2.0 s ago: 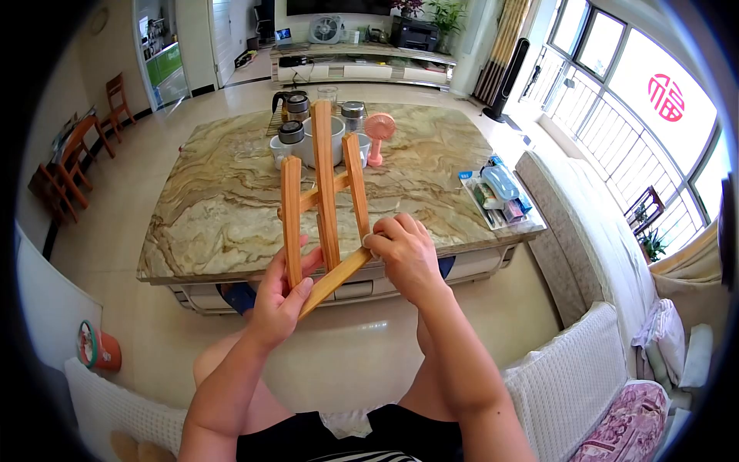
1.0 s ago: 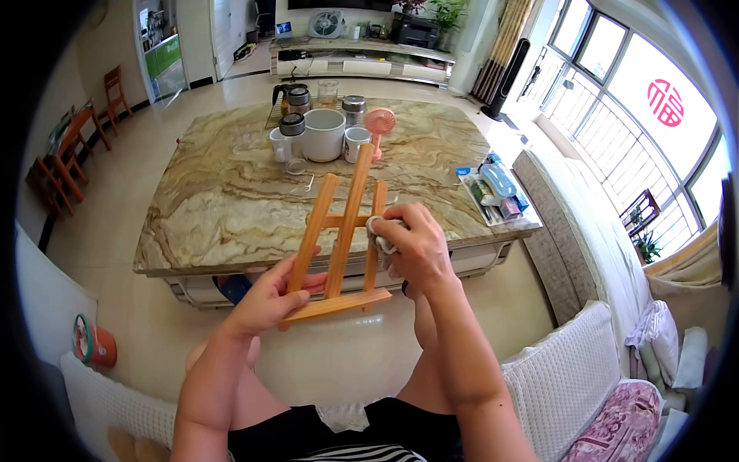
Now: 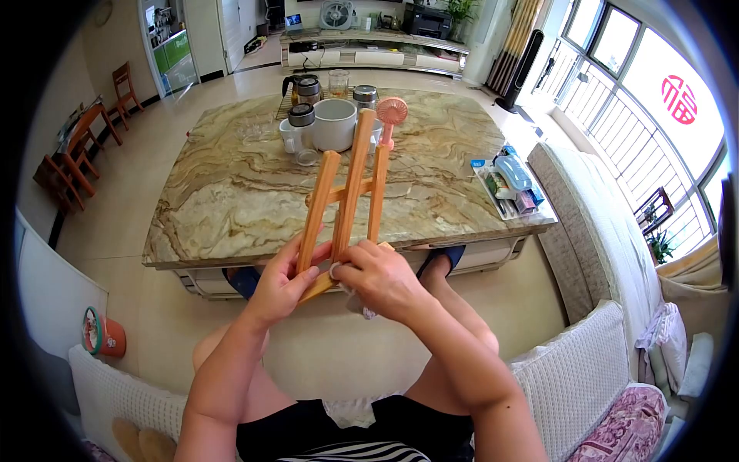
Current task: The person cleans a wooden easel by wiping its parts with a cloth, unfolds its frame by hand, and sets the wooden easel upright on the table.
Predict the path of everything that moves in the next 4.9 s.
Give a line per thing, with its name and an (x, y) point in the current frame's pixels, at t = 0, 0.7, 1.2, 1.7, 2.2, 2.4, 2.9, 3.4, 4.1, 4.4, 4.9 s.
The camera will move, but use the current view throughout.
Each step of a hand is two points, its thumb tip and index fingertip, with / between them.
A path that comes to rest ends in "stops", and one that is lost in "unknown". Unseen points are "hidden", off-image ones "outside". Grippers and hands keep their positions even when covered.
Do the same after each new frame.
small wooden easel: (345, 214) (340, 204) (341, 202) (337, 209) (329, 201) (325, 197) (332, 202) (336, 206) (370, 214) (373, 210) (380, 219)
gray cleaning cloth: (352, 291) (334, 279) (382, 241) (368, 246) (391, 236) (355, 262) (331, 268) (341, 274) (373, 256) (367, 252) (344, 269)
left hand: (316, 271)/(318, 226) (317, 264)/(313, 223) (313, 268)/(308, 223) (308, 271)/(307, 231) (304, 264)/(302, 222) (303, 256)/(299, 219) (309, 252)/(307, 223) (312, 247)/(309, 221) (343, 286)/(336, 243) (338, 279)/(336, 246) (337, 280)/(335, 247)
right hand: (353, 281)/(342, 275) (334, 286)/(329, 278) (392, 241)/(384, 239) (380, 249)/(368, 243) (397, 237)/(387, 232) (358, 260)/(352, 255) (341, 271)/(332, 266) (347, 276)/(335, 253) (367, 221)/(365, 221) (359, 225)/(376, 209) (341, 268)/(343, 249)

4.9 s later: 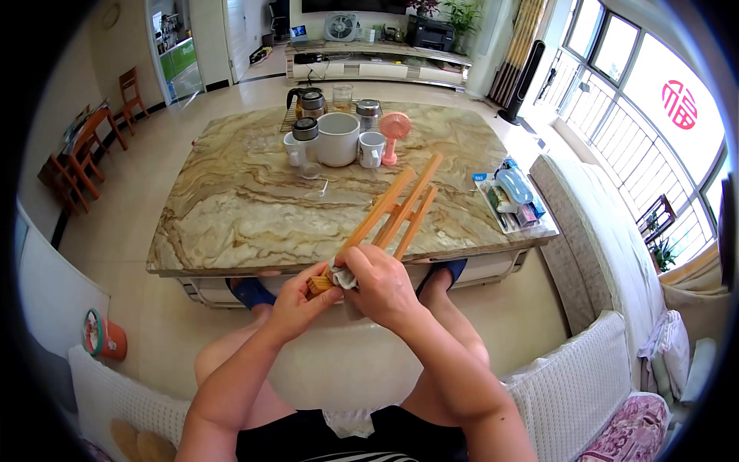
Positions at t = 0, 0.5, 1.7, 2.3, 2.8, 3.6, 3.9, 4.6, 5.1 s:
small wooden easel: (381, 234) (377, 245) (366, 245) (370, 241) (353, 236) (370, 275) (363, 261) (357, 260) (347, 238)
gray cleaning cloth: (345, 283) (398, 257) (380, 253) (358, 271) (396, 255) (439, 234) (454, 239) (437, 234) (410, 251)
left hand: (339, 293)/(337, 261) (344, 305)/(345, 271) (331, 298)/(328, 263) (330, 297)/(328, 266) (307, 276)/(309, 257) (316, 301)/(322, 274) (300, 287)/(311, 270) (285, 284)/(300, 273) (277, 266)/(298, 255)
right hand: (343, 282)/(345, 263) (400, 230)/(413, 208) (375, 254)/(377, 234) (353, 273)/(355, 252) (393, 251)/(399, 232) (434, 222)/(440, 207) (451, 221)/(458, 209) (430, 227)/(433, 212) (402, 237)/(409, 224)

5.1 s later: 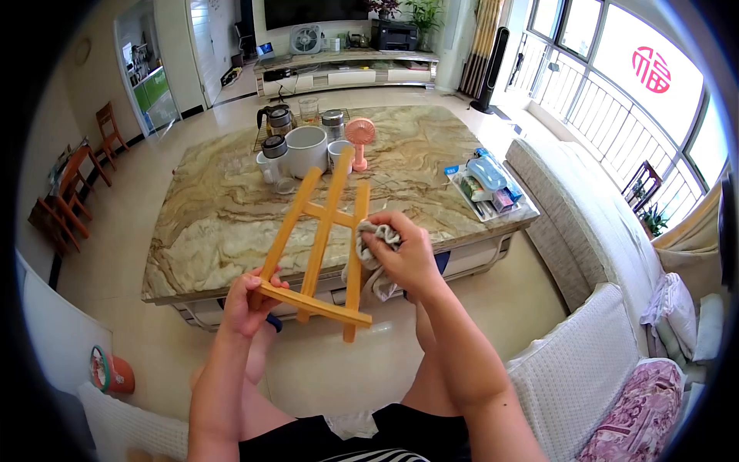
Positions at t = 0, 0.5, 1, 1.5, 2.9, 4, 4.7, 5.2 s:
small wooden easel: (319, 245) (312, 236) (298, 227) (317, 237) (286, 218) (280, 239) (268, 223) (243, 201)
gray cleaning cloth: (375, 249) (370, 259) (358, 274) (366, 261) (386, 283) (365, 290) (347, 284) (365, 284)
left hand: (256, 279)/(275, 267) (252, 274)/(272, 262) (245, 270)/(263, 258) (265, 278)/(284, 264) (270, 249)/(271, 253) (272, 265)/(276, 276) (259, 252)/(254, 231) (228, 220)/(226, 212)
right hand: (365, 237)/(371, 224) (354, 254)/(356, 238) (345, 264)/(349, 252) (364, 229)/(358, 227) (359, 268)/(364, 242) (346, 288)/(346, 267) (330, 273)/(330, 252) (351, 276)/(351, 253)

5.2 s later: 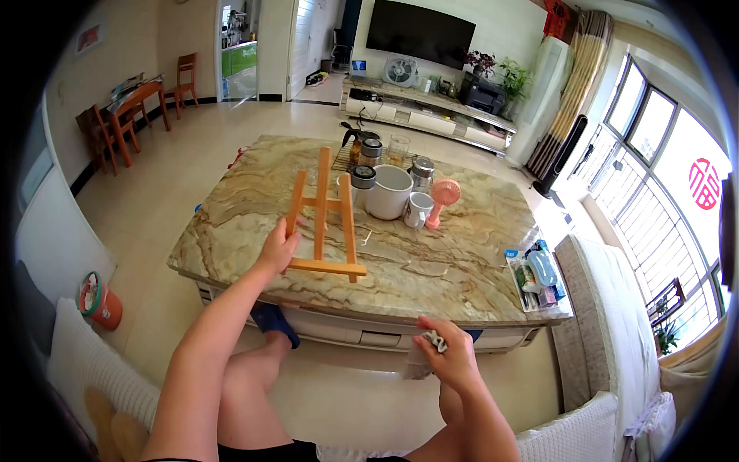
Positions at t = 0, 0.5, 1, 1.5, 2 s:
small wooden easel: (321, 222) (306, 214) stops
gray cleaning cloth: (426, 350) (424, 358) (416, 358) (403, 350) (420, 322)
left hand: (297, 234)/(297, 224) (285, 223)/(284, 222) (287, 224)/(285, 215) (377, 325)/(381, 270) (420, 310)/(427, 303)
right hand: (415, 339)/(422, 318) (415, 353)/(418, 331) (406, 351)/(410, 334) (402, 332)/(407, 322) (404, 342)/(430, 297)

